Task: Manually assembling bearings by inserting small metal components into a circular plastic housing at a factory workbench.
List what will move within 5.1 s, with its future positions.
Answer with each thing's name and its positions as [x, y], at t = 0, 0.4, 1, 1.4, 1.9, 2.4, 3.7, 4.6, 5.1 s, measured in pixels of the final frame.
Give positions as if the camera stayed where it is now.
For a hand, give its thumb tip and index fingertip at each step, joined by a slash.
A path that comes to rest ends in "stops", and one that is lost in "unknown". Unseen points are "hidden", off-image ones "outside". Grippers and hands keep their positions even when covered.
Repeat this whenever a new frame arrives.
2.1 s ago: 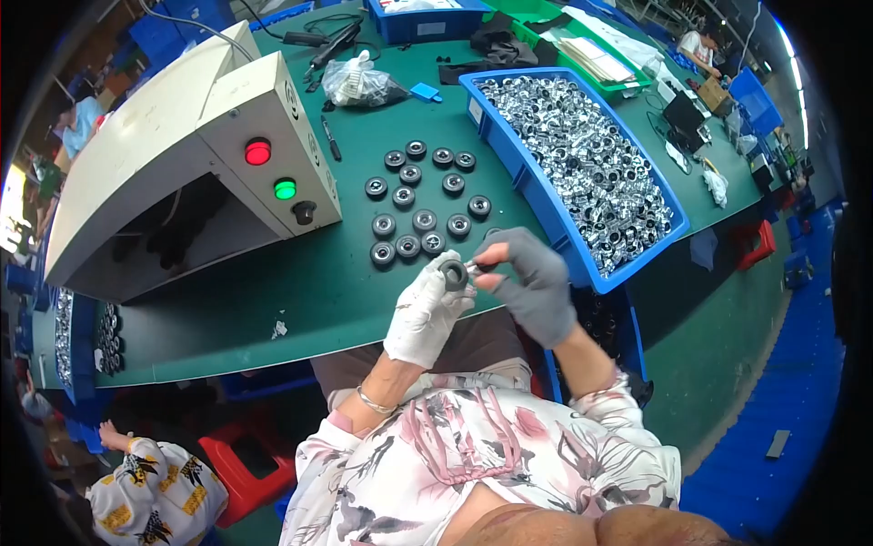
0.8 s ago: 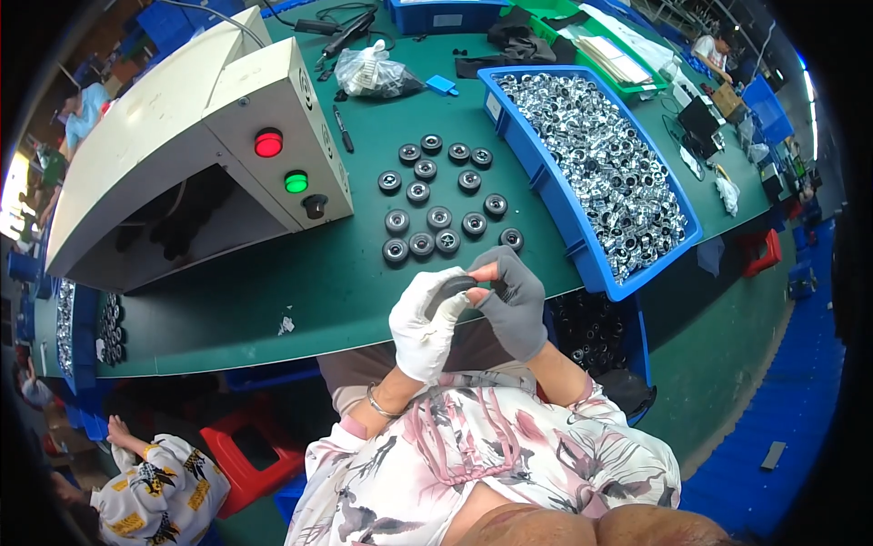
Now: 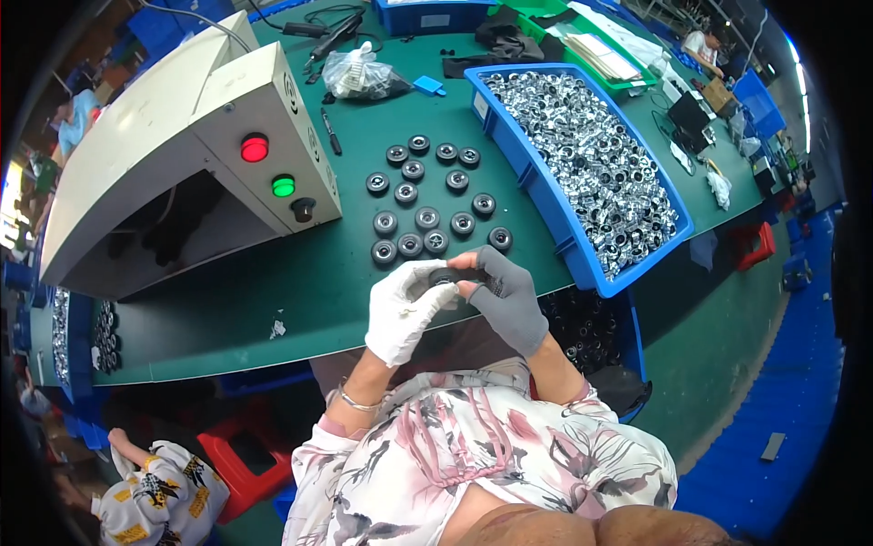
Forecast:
left hand: [450, 291]/[446, 266] [440, 291]/[432, 272] [425, 283]/[430, 264] [439, 289]/[436, 263] [440, 287]/[429, 275] [444, 293]/[441, 275] [427, 288]/[437, 297] [450, 299]/[438, 273] [468, 300]/[448, 270]
right hand: [462, 286]/[454, 265] [457, 294]/[445, 274] [451, 278]/[444, 267] [459, 280]/[451, 271] [457, 291]/[449, 273] [462, 280]/[448, 263] [441, 313]/[438, 268] [444, 304]/[438, 273] [447, 306]/[450, 268]

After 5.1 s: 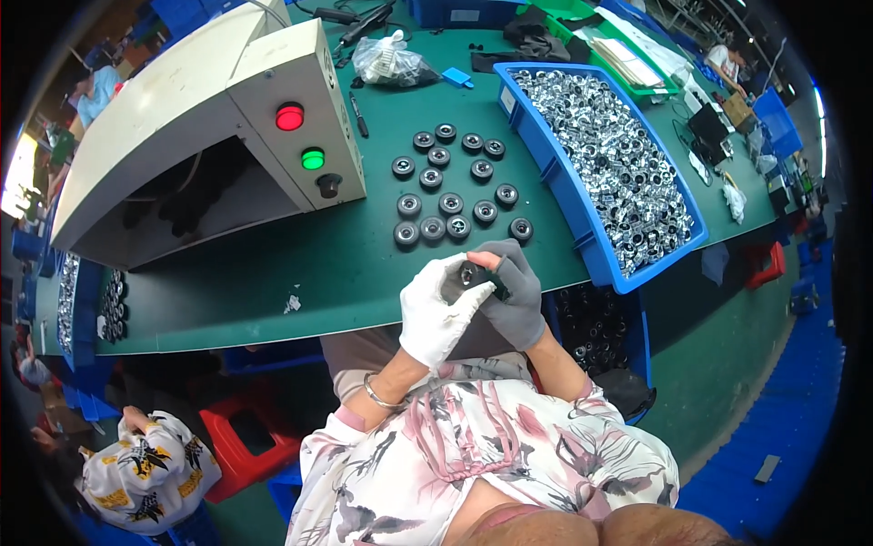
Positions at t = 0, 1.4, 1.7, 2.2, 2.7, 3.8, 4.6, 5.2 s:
black plastic wheel housing: [471, 274] [458, 269] [460, 268] [462, 271] [430, 266] [379, 192] stops
small shiny metal insert: [468, 274] [455, 269] [460, 271] [459, 271] [428, 266] [378, 192] stops
left hand: [487, 288]/[469, 257] [448, 267]/[441, 243] [456, 276]/[440, 245] [455, 272]/[455, 251] [447, 278]/[429, 247] [340, 297]/[333, 276] [338, 300]/[333, 280] [400, 276]/[383, 228]
right hand: [466, 293]/[472, 254] [465, 286]/[453, 248] [475, 267]/[467, 244] [462, 297]/[458, 252] [451, 280]/[428, 251] [412, 165]/[390, 156] [409, 181]/[413, 166] [503, 143]/[493, 128]

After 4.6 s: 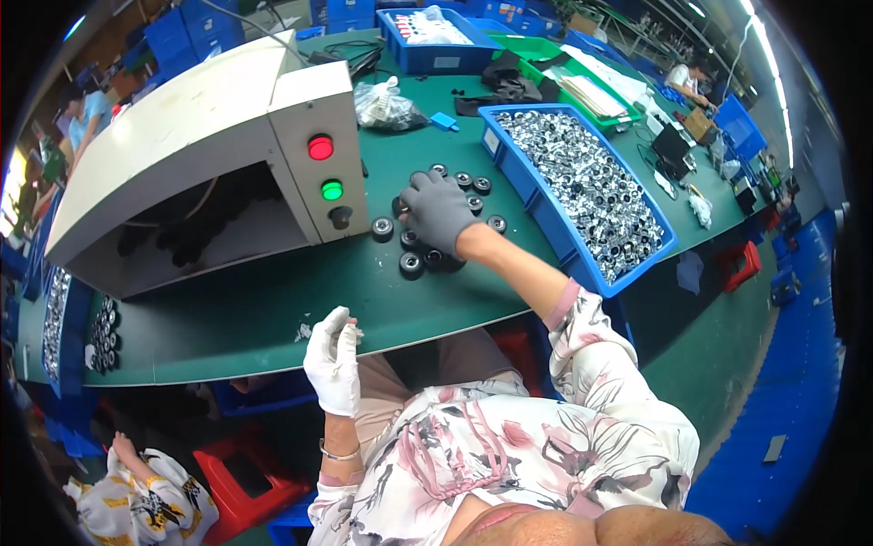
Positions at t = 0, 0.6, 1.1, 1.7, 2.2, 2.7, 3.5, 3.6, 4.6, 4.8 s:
left hand: [348, 327]/[342, 309] [405, 303]/[390, 258] [409, 275]/[399, 232] [402, 270]/[389, 232] [405, 271]/[387, 228] [409, 273]/[385, 223] [447, 238]/[425, 203] [450, 236]/[428, 202] [490, 196]/[464, 172] [472, 187]/[440, 165]
right hand: [407, 217]/[411, 203] [490, 180]/[480, 166] [482, 182]/[485, 170] [489, 218]/[486, 210] [470, 270]/[465, 256] [463, 249]/[463, 244] [447, 252]/[444, 228] [450, 250]/[447, 226] [478, 225]/[474, 201] [468, 211]/[460, 182]

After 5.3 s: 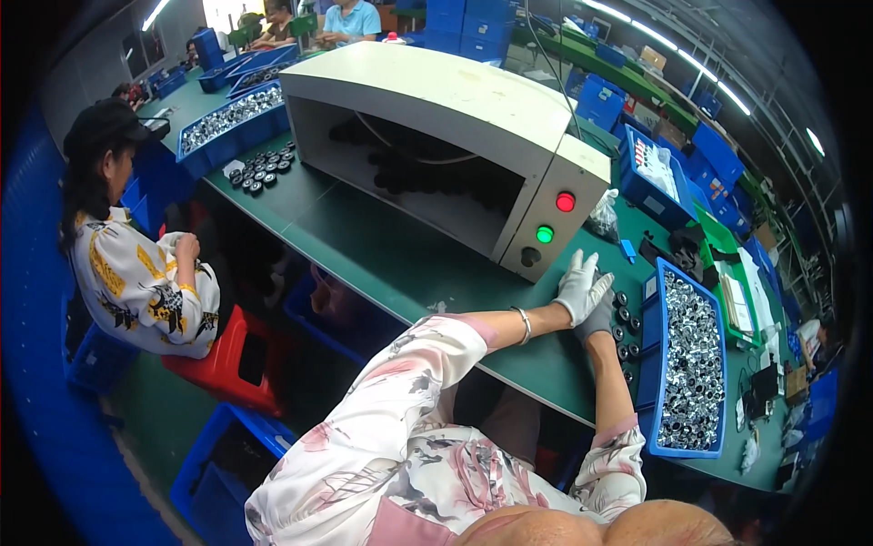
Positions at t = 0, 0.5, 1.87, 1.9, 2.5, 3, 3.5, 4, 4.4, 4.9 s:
black plastic ring housing: hidden hidden [462, 212] [458, 215] [453, 294] [489, 327] [511, 374] [508, 386] [509, 386] [527, 392]
left hand: [608, 278]/[592, 253] [530, 322]/[534, 314] [478, 223]/[471, 205] [470, 227]/[464, 206] [461, 306]/[458, 277] [489, 337]/[487, 311] [505, 381]/[505, 367] [504, 396]/[503, 397] [505, 390]/[510, 374] [521, 405]/[521, 391]
right hand: [571, 287]/[578, 270] [575, 294]/[586, 282] [549, 315]/[549, 306] [548, 314]/[548, 306] [538, 313]/[539, 308] [527, 337]/[525, 321] [511, 393]/[516, 390] [507, 400]/[518, 401] [513, 406]/[520, 402] [532, 406]/[523, 399]

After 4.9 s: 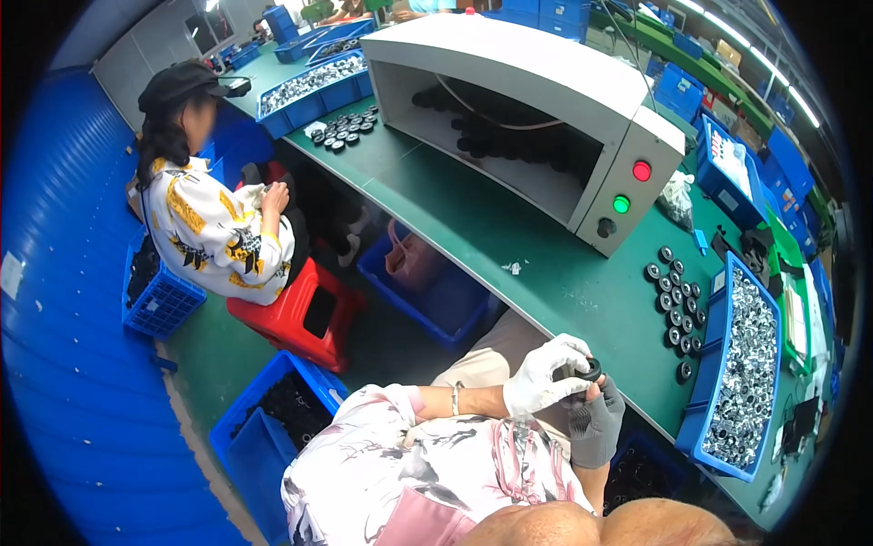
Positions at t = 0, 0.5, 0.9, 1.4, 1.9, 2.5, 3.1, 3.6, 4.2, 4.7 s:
black plastic ring housing: [588, 369] [587, 381] [585, 384] [582, 373] [566, 358] [574, 384] [561, 377] [557, 380] [562, 383] [559, 389]
left hand: [580, 381]/[582, 366] [577, 394]/[575, 389] [575, 401]/[566, 390] [571, 384]/[567, 377] [561, 374]/[576, 324] [564, 392]/[568, 375] [553, 380]/[548, 380] [544, 380]/[556, 370] [553, 397]/[554, 384] [547, 402]/[546, 394]
right hand: [591, 384]/[583, 376] [590, 388]/[583, 391] [581, 394]/[585, 401] [572, 387]/[581, 389] [582, 377]/[584, 364] [566, 404]/[578, 397] [554, 390]/[562, 387] [552, 393]/[558, 387] [564, 390]/[566, 393] [555, 401]/[563, 403]

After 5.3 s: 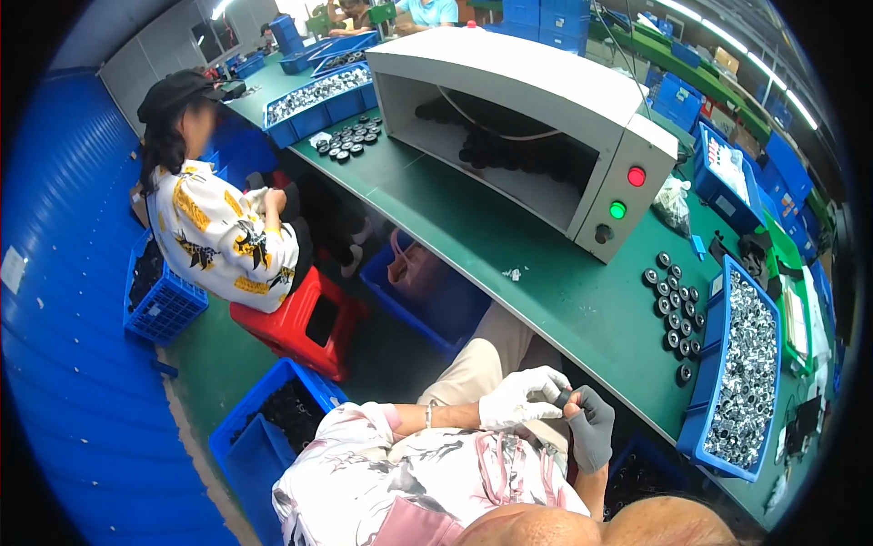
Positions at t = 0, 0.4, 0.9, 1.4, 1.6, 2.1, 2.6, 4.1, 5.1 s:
black plastic ring housing: [563, 399] [559, 394] [551, 390] [558, 388] [566, 390] [603, 338] [602, 338] [631, 341] [611, 319]
small shiny metal insert: hidden hidden hidden hidden hidden hidden [741, 348] [639, 347] hidden
left hand: [555, 413]/[555, 405] [552, 411]/[544, 403] [545, 405]/[546, 397] [555, 405]/[559, 398] [552, 398]/[552, 392] [599, 351]/[597, 342] [599, 350]/[598, 341] [619, 331]/[624, 340] [615, 322]/[622, 323]
right hand: [566, 407]/[570, 411] [587, 392]/[583, 407] [771, 417]/[729, 454] unknown

